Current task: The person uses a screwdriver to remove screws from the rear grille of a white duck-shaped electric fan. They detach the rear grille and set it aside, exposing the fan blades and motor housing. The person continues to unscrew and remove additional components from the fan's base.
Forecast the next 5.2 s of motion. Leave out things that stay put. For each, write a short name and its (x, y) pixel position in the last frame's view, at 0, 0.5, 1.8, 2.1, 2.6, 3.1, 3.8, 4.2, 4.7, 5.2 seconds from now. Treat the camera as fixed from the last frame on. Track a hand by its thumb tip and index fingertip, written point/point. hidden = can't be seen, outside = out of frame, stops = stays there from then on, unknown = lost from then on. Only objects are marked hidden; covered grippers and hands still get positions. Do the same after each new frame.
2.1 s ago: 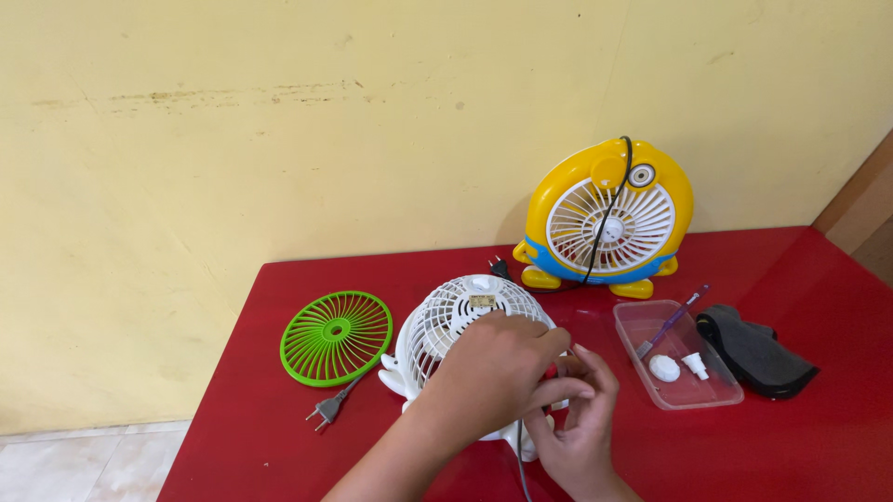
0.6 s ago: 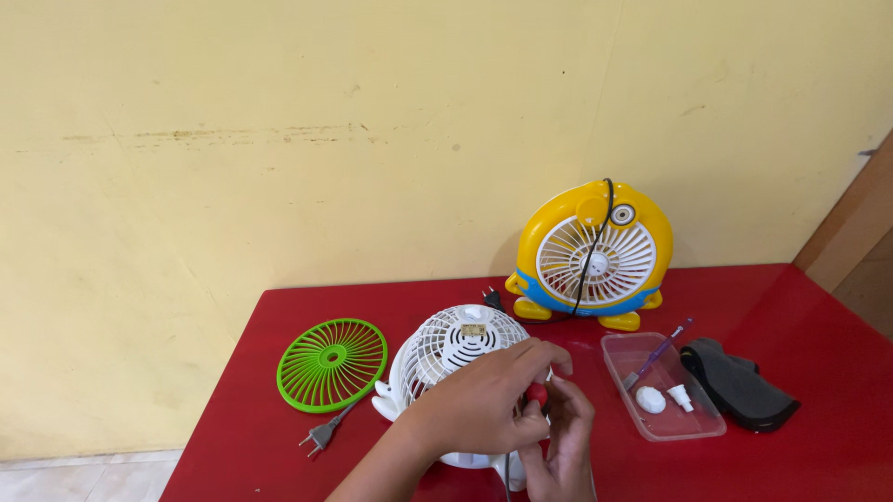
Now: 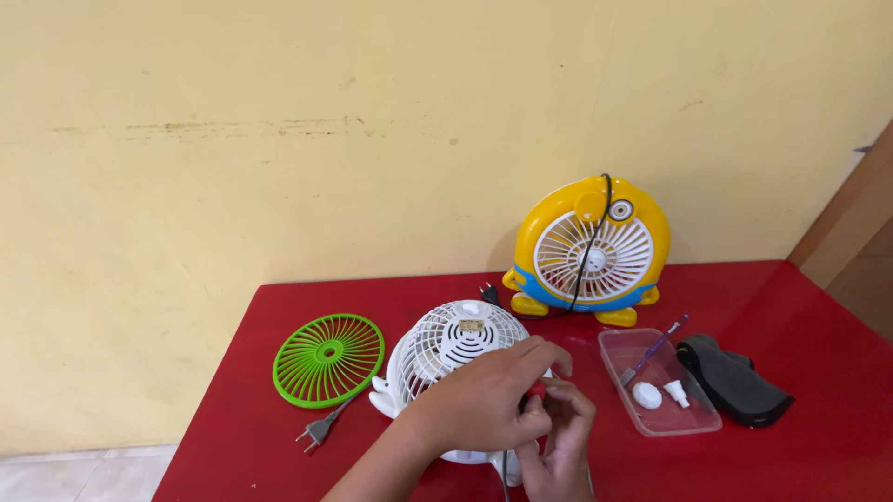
red and black screwdriver: (530, 400) (528, 401) (531, 415) (530, 415) (528, 417) (528, 402) (529, 408) (531, 406) (526, 429) (522, 418)
left hand: (537, 413)/(559, 372) (541, 416)/(534, 389) (528, 413)/(547, 393) (531, 415)/(545, 392) (560, 421)/(526, 393) (548, 411)/(527, 372) (561, 418)/(517, 400) (526, 357)/(526, 352) (515, 388)/(527, 356) (516, 372)/(524, 354)
right hand: (515, 424)/(553, 386) (516, 427)/(547, 389) (546, 412)/(513, 414) (552, 414)/(510, 412) (558, 406)/(519, 404) (519, 429)/(554, 381) (509, 430)/(552, 382) (531, 419)/(540, 373) (528, 429)/(519, 403) (519, 430)/(520, 414)

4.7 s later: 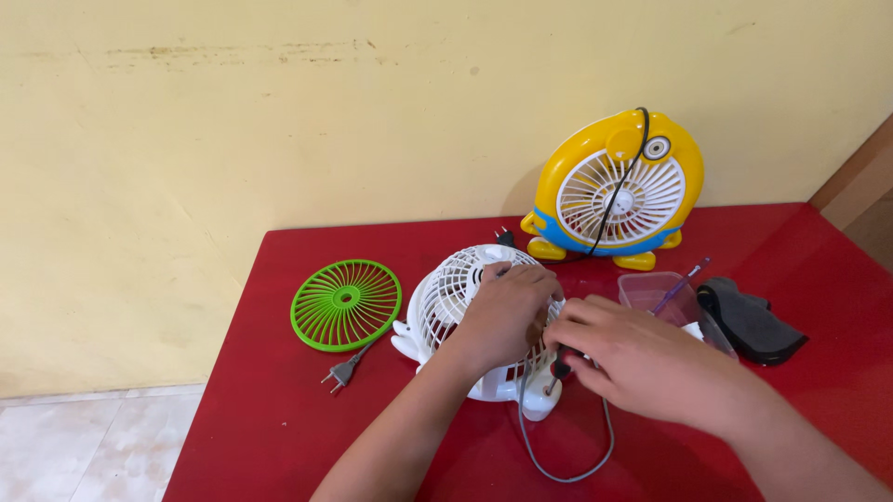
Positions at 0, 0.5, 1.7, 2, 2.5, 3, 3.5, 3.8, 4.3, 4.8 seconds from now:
red and black screwdriver: (561, 367) (554, 357) (580, 335) (653, 301) (659, 311) (651, 318) (653, 321) (658, 315) (653, 309) (647, 309)
left hand: (542, 329)/(555, 297) (543, 313)/(552, 296) (549, 308)/(556, 297) (554, 321)/(554, 296) (550, 334)/(562, 303) (555, 327)/(556, 271) (556, 324)/(546, 260) (551, 319)/(547, 261) (551, 323)/(542, 265) (552, 324)/(545, 269)
right hand: (563, 367)/(554, 342) (551, 368)/(551, 353) (571, 354)/(560, 321) (667, 303)/(676, 275) (686, 308)/(695, 288) (681, 313)/(693, 300) (679, 313)/(689, 304) (692, 313)/(701, 293) (686, 302)/(695, 289) (677, 303)/(690, 288)

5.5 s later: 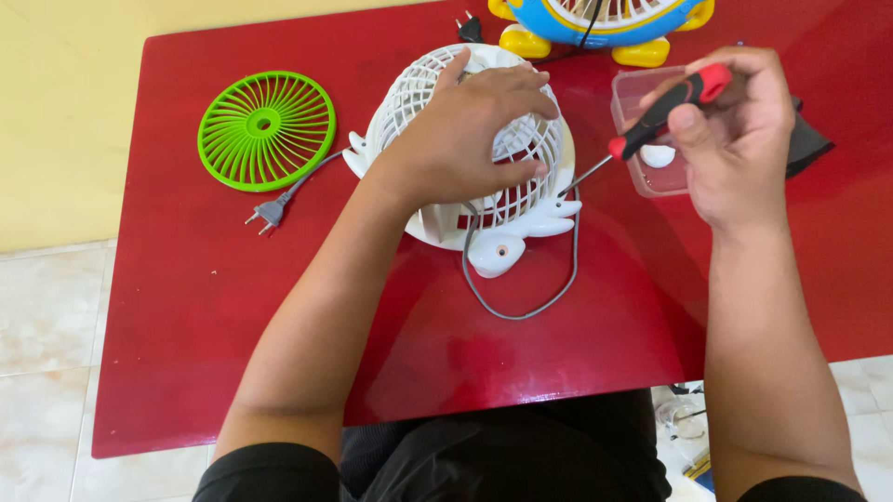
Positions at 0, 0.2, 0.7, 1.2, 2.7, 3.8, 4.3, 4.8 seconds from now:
red and black screwdriver: (642, 130) (620, 140) (617, 118) (643, 123) (609, 209) (566, 220) (523, 202) (454, 183)
left hand: (533, 173)/(549, 118) (516, 133)/(521, 117) (483, 208)/(428, 132) (464, 213)/(440, 137) (492, 235)/(494, 177) (483, 254)/(492, 170) (484, 266)/(489, 164) (382, 162)/(375, 109)
right hand: (679, 107)/(706, 76) (649, 125)/(674, 83) (658, 95)/(663, 75) (692, 104)/(712, 72) (631, 194)/(616, 185) (580, 248)/(602, 189) (520, 217)/(532, 163) (458, 185)/(469, 127)

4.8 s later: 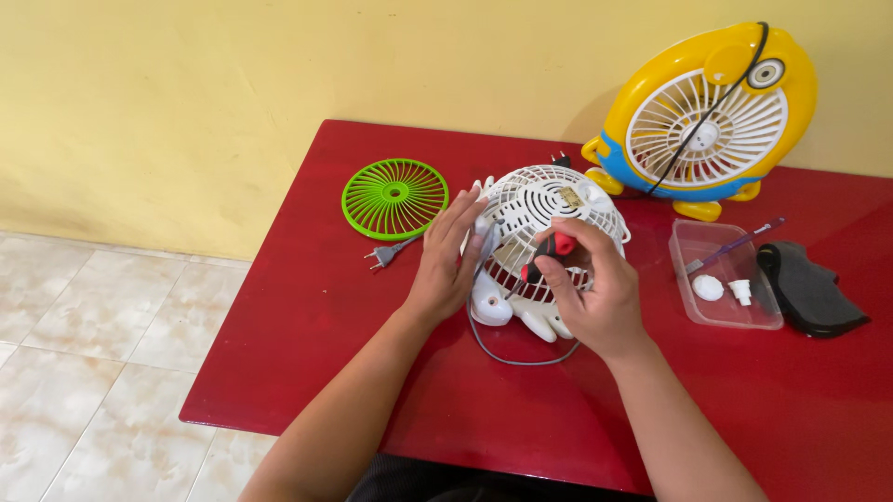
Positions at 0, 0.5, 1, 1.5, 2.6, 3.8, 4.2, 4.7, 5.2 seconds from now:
red and black screwdriver: (540, 261) (496, 268) (487, 259) (496, 262) (514, 258) stops
left hand: (477, 238)/(484, 201) (476, 240)/(479, 203) (478, 263)/(475, 218) (484, 269)/(475, 212) (508, 292)/(492, 231) (509, 291)/(472, 219) (505, 290)/(481, 219) (510, 288)/(480, 220) (502, 282)/(476, 220)
right hand: (542, 263)/(560, 225) (490, 283)/(487, 256) (480, 265)/(497, 246) (502, 270)/(479, 232) (499, 276)/(503, 235) (508, 261)/(505, 235) (505, 262)/(511, 223) (517, 265)/(512, 232) (519, 266)/(506, 236)

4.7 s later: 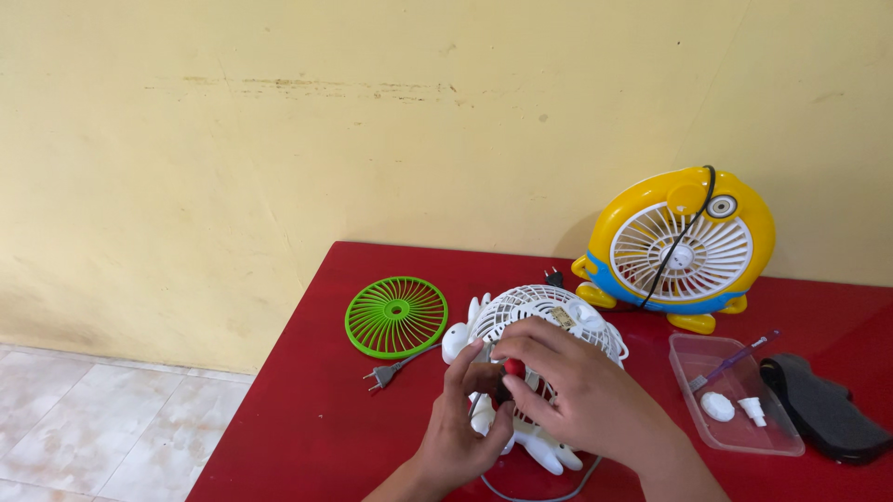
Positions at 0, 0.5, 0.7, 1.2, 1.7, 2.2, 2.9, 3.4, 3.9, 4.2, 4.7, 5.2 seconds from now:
right hand: (509, 389)/(502, 356) (512, 389)/(498, 360) (496, 386)/(498, 351) (489, 413)/(504, 355) (488, 397)/(505, 361) (518, 396)/(490, 347) (513, 398)/(492, 355) (511, 395)/(490, 362) (513, 393)/(496, 362) (494, 385)/(486, 348) (495, 388)/(483, 347) (482, 393)/(479, 343)

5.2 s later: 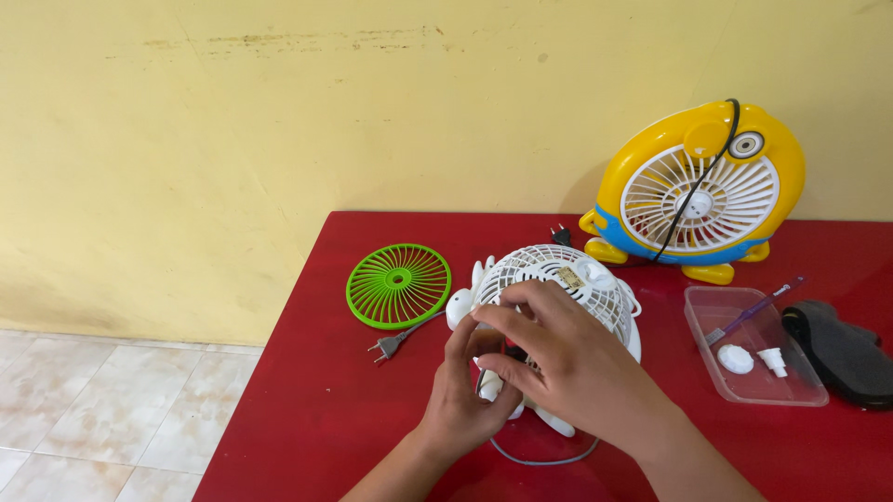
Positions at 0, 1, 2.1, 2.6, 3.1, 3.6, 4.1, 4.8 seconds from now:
right hand: (485, 367)/(479, 314) (501, 359)/(485, 319) (494, 362)/(490, 320) (514, 367)/(486, 335) (516, 362)/(490, 329) (502, 357)/(491, 323) (522, 366)/(490, 336) (513, 361)/(492, 331)

